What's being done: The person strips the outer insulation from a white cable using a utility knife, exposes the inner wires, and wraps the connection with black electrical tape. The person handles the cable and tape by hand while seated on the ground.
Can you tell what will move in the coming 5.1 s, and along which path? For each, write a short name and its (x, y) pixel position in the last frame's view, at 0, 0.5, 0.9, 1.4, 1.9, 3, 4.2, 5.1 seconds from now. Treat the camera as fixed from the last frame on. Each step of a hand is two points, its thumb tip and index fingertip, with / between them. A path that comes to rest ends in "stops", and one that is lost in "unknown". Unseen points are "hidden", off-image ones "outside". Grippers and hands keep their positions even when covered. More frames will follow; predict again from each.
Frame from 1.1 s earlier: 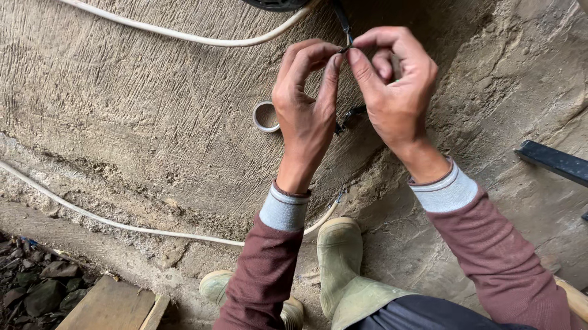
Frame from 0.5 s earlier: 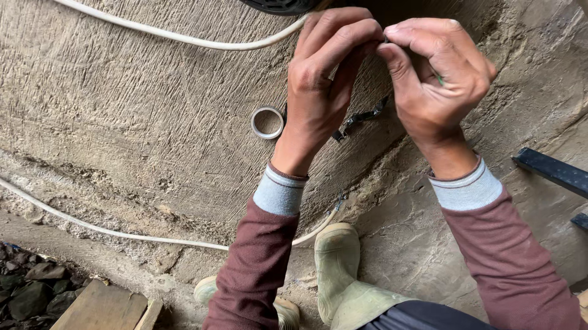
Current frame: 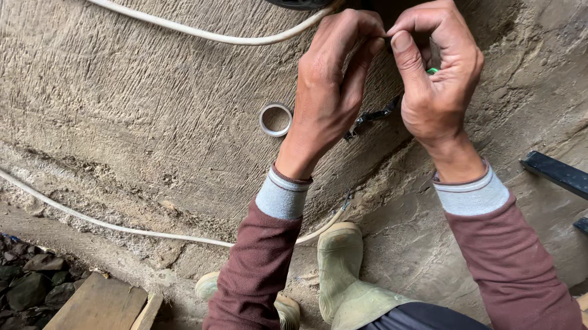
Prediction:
black cable with taped wire ends: (387, 39) (385, 36) (389, 30) (376, 35) (356, 37) (356, 44) (370, 36) (377, 39)
green utility knife: (432, 71) (423, 74) (431, 74) (421, 72) (408, 63) (400, 85) (412, 84) (461, 57)
left hand: (379, 41)/(372, 40) (376, 33)/(366, 32) (379, 37)/(373, 30) (363, 32)/(360, 30) (344, 38)/(342, 36) (330, 69)/(344, 59) (351, 58)/(361, 49) (352, 51)/(361, 45)
right hand: (395, 32)/(398, 37) (390, 50)/(392, 42) (387, 35)/(403, 29) (376, 38)/(385, 35) (358, 51)/(363, 42) (357, 57)/(361, 50) (383, 47)/(382, 33) (421, 11)/(422, 18)

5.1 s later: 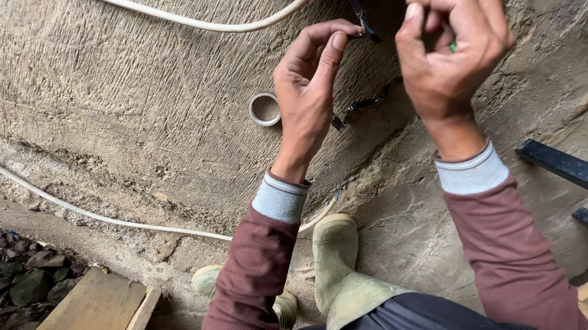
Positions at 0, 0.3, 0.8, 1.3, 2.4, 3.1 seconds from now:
black cable with taped wire ends: (366, 27) (365, 19) (364, 19) (371, 24) (361, 29) (385, 30)
green utility knife: (451, 44) (404, 73) (405, 66) (399, 50) (419, 66) (420, 55)
left hand: (340, 41)/(350, 34) (345, 42)/(354, 35) (346, 44)/(356, 37) (356, 38)/(361, 37) (353, 15)/(354, 6) (367, 29)/(370, 17)
right hand: outside/(410, 5) (379, 39)/(377, 30) (378, 31)/(378, 19) (386, 28)/(391, 23) (376, 29)/(381, 31) (396, 32)/(405, 31)

